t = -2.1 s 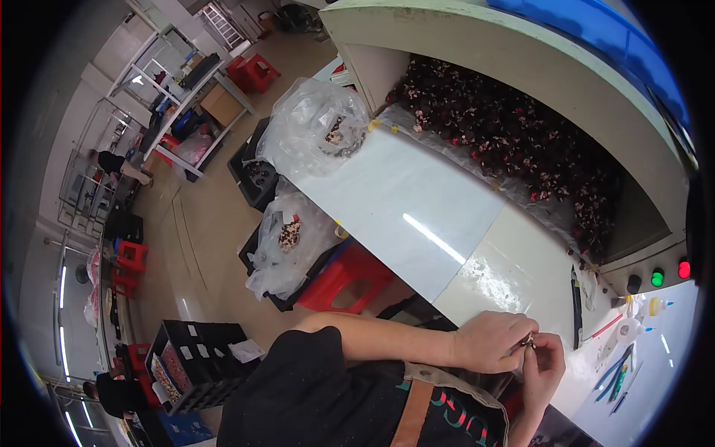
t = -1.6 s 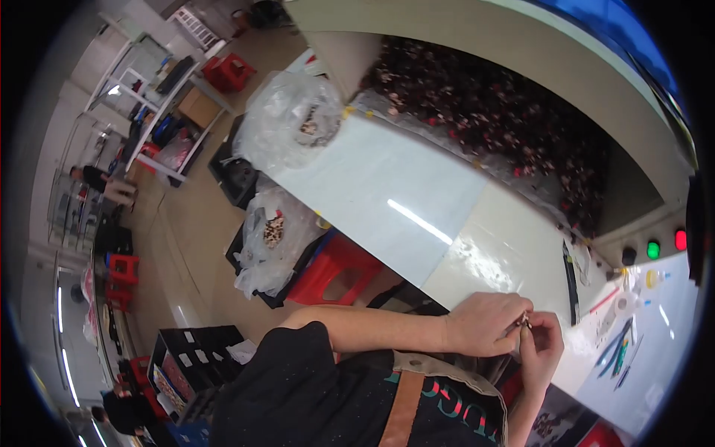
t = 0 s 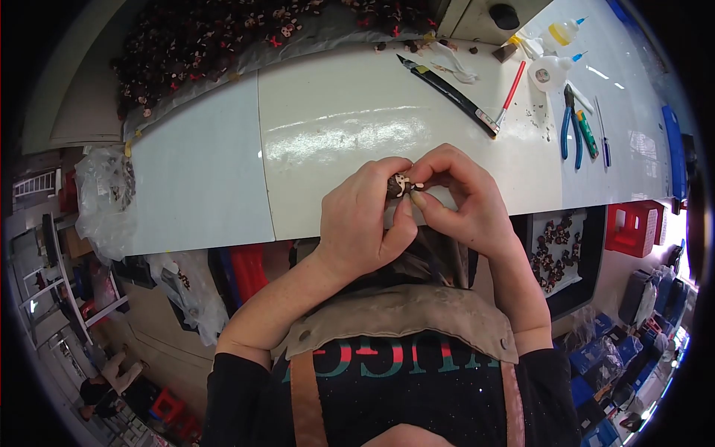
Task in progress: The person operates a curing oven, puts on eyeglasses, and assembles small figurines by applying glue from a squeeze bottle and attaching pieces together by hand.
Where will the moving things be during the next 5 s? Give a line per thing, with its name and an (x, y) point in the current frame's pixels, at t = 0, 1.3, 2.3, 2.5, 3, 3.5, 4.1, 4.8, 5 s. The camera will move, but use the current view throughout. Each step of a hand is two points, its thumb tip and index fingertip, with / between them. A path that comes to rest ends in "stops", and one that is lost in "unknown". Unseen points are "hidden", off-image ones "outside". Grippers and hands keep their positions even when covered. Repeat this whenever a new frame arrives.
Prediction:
left hand: (408, 203)/(403, 169) (408, 204)/(403, 169) (408, 204)/(403, 167) (407, 204)/(403, 168) (402, 198)/(388, 143) (397, 205)/(383, 152) (401, 195)/(389, 146) (392, 167)/(398, 133) (395, 168)/(393, 127)

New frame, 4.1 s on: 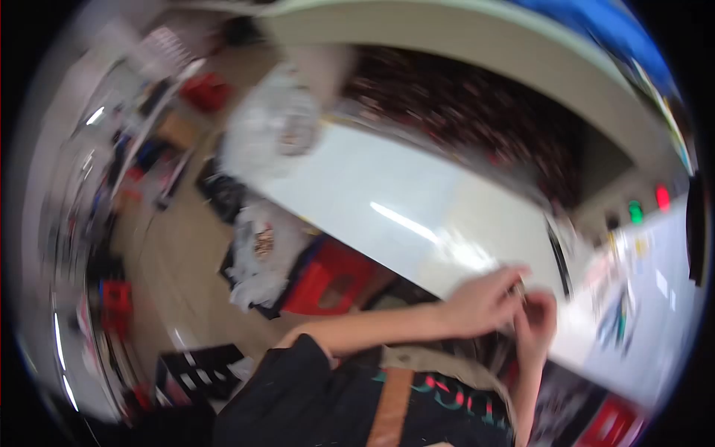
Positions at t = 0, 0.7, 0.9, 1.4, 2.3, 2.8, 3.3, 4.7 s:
left hand: (515, 299)/(522, 270) (520, 282)/(528, 266) (521, 283)/(527, 260) (524, 283)/(528, 276) (521, 280)/(527, 267) (520, 282)/(526, 266) (523, 282)/(527, 266) (444, 313)/(452, 305)
right hand: (513, 307)/(527, 297) (512, 310)/(541, 284) (513, 312)/(537, 282) (515, 314)/(536, 286) (512, 312)/(535, 285) (509, 313)/(532, 285) stops

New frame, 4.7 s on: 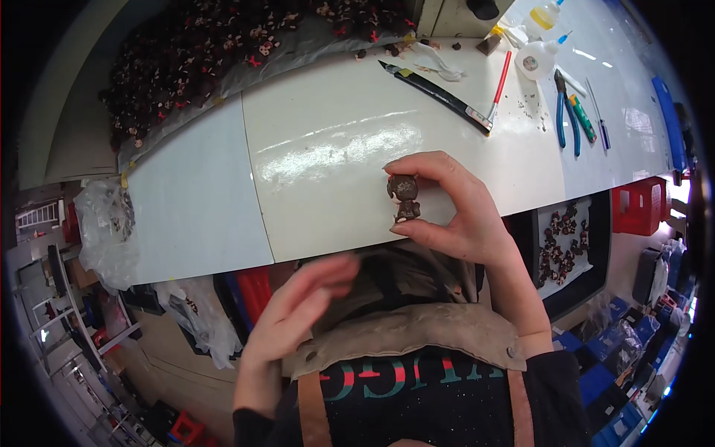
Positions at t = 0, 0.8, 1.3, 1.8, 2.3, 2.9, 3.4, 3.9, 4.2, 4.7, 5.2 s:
brown girl figurine with red bow: (403, 197) (399, 203) (401, 207) (399, 204) (402, 204) (400, 197) (410, 200) (404, 200) (406, 201) (410, 205) (563, 230)
left hand: (321, 285)/(334, 258) (321, 352)/(326, 356) (350, 353)/(354, 356) (353, 353)/(357, 356) (351, 351)/(355, 354) (294, 317)/(301, 312) (386, 190)/(385, 141) (379, 183)/(387, 145) (388, 182)/(387, 141) (388, 179)/(386, 141) (385, 200)/(382, 151)
right hand: (403, 227)/(397, 168) (400, 231)/(395, 177) (405, 231)/(393, 179) (398, 232)/(390, 178) (401, 232)/(392, 178) (406, 227)/(393, 174) (401, 218)/(405, 166) (402, 227)/(401, 170) (406, 228)/(403, 170) (407, 236)/(407, 174) (544, 251)/(557, 192)

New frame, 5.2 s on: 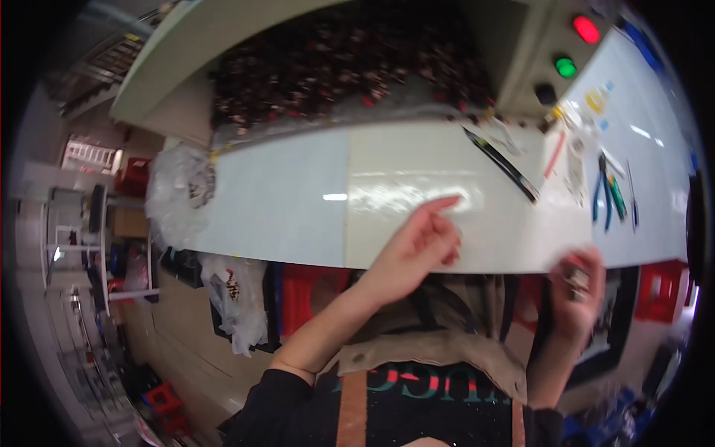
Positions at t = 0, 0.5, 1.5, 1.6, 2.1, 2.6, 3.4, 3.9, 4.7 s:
white glue bottle with blue nozzle: (583, 142) (583, 142) (583, 142) (583, 142) (583, 142) (583, 142) (583, 142) (603, 158) (523, 264)
left hand: (450, 234)/(454, 200) (322, 44)/(313, 35) (431, 223)/(437, 199) (434, 224)/(439, 199) (434, 220)/(442, 194) (436, 230)/(439, 196) (429, 230)/(438, 198) (415, 220)/(434, 200) (419, 227)/(435, 204)
right hand: (559, 299)/(577, 254) (571, 323)/(570, 324) (442, 250)/(456, 222) (444, 247)/(459, 222) (443, 247)/(458, 225) (448, 248)/(461, 228) (584, 147)/(597, 135) (589, 163)/(593, 143) (506, 286)/(529, 254)

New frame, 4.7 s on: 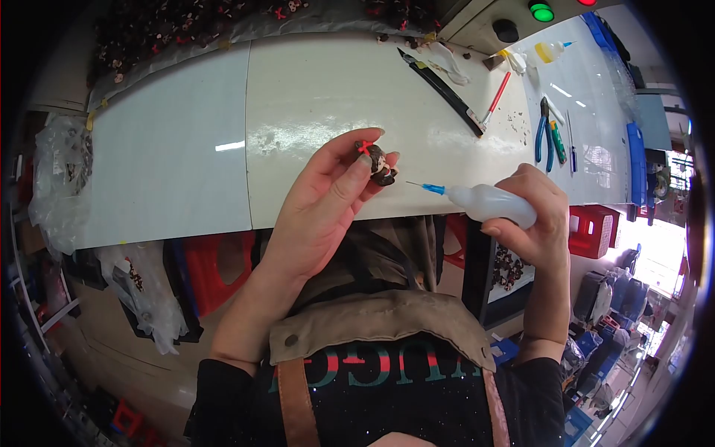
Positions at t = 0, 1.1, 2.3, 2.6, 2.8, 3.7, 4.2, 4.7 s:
brown girl figurine with red bow: (377, 164) (384, 167) (383, 154) (380, 145) (380, 144) (390, 148) (389, 142) (386, 140)
white glue bottle with blue nozzle: (492, 205) hidden (545, 76) stops
tiny beige figurine limb: hidden hidden hidden hidden hidden hidden (463, 64) (457, 131)
left hand: (360, 162)/(375, 131) (372, 168)/(383, 136) (362, 141)/(381, 120) (355, 132)/(379, 111) (354, 132)/(379, 113) (365, 133)/(385, 116) (365, 130)/(384, 111) (360, 137)/(373, 107)

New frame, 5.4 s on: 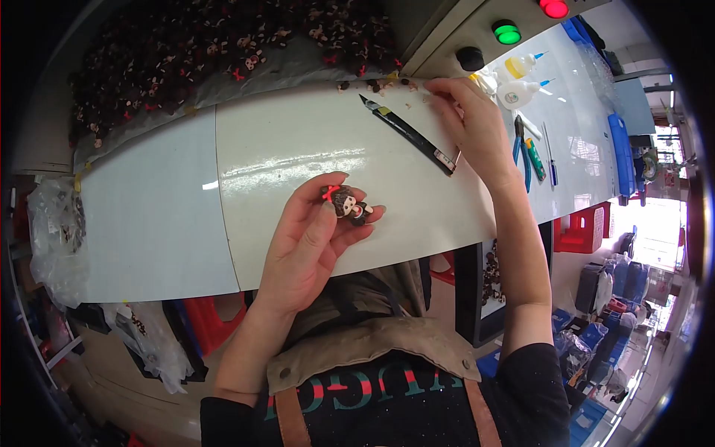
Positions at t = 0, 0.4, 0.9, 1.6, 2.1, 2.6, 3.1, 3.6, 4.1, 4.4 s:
tiny beige figurine limb: hidden hidden hidden hidden hidden hidden (431, 95) (438, 135) (385, 211) (379, 214)
right hand: (443, 100)/(436, 86) (418, 104)/(416, 94) (447, 108)/(447, 102) (433, 96)/(431, 91) (409, 95)/(405, 89) (410, 98)/(409, 91) (439, 93)/(421, 87) (451, 135)/(429, 126) (399, 212)/(387, 198) (391, 217)/(382, 203)

